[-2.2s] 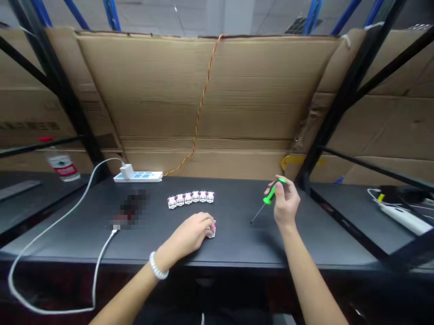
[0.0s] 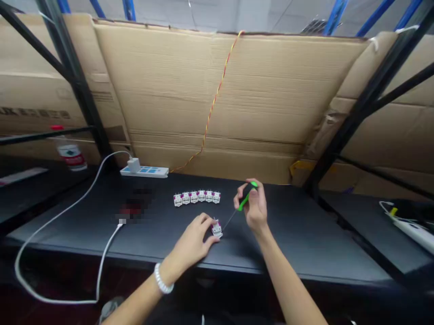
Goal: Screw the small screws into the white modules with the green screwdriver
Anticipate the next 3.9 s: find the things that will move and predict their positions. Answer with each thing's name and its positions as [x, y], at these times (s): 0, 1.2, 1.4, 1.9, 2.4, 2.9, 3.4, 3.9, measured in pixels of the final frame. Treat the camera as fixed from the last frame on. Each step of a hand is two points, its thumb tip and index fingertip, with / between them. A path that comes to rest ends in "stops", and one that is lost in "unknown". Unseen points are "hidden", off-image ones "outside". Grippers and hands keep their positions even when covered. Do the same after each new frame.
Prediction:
green and black screwdriver: [241, 205] [233, 210] [229, 211] stops
right hand: [251, 188]/[246, 184] [236, 199]/[239, 184] [241, 198]/[233, 186] [244, 198]/[239, 187] [246, 197]/[240, 180] [238, 201]/[237, 185] stops

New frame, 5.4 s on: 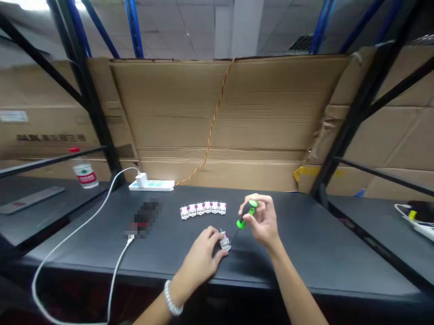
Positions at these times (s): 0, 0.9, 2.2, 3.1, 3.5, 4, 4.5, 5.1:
right hand: [245, 215]/[252, 202] [244, 214]/[243, 199] [248, 210]/[243, 197] [248, 211]/[250, 201] [252, 210]/[248, 199] [250, 213]/[249, 201] [240, 212]/[250, 202] [239, 206]/[249, 203]

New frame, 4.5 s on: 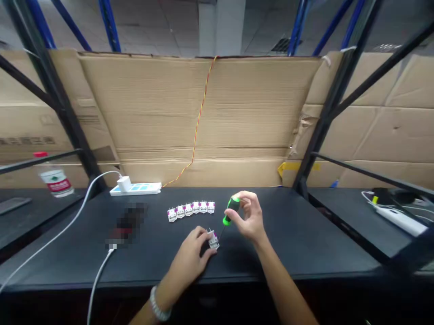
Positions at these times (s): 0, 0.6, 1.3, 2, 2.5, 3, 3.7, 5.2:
green and black screwdriver: [227, 220] [227, 220] [228, 214] [231, 213] [237, 209] [240, 206] [235, 210] [235, 213]
white and magenta module: [214, 241] [213, 241] [214, 232] [216, 232] stops
left hand: [214, 248]/[216, 239] [214, 247]/[216, 240] [213, 240]/[216, 233] [215, 238]/[218, 234] [217, 239]/[220, 231] stops
right hand: [226, 210]/[235, 199] [225, 204]/[235, 201] [226, 204]/[237, 195] [229, 201]/[242, 194] [240, 194]/[252, 189] [246, 190]/[249, 183] [239, 195]/[241, 186] [234, 200]/[239, 189]

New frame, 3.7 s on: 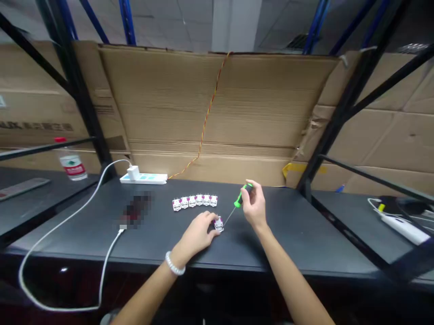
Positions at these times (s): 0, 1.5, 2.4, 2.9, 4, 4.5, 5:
right hand: [242, 190]/[245, 182] [237, 194]/[242, 185] [232, 196]/[238, 185] [243, 192]/[241, 180] [233, 198]/[239, 185] stops

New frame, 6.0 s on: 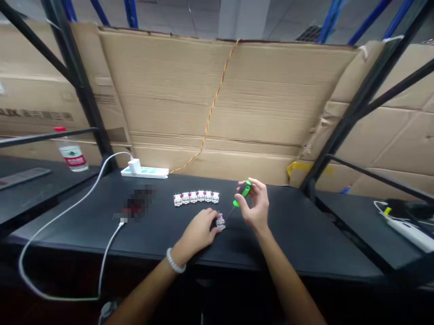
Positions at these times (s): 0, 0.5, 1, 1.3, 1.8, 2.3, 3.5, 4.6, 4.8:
right hand: [238, 194]/[246, 180] [238, 193]/[246, 179] [238, 192]/[247, 179] [247, 192]/[251, 181] [242, 193]/[245, 176] [243, 193]/[248, 178] [238, 191]/[246, 178] stops

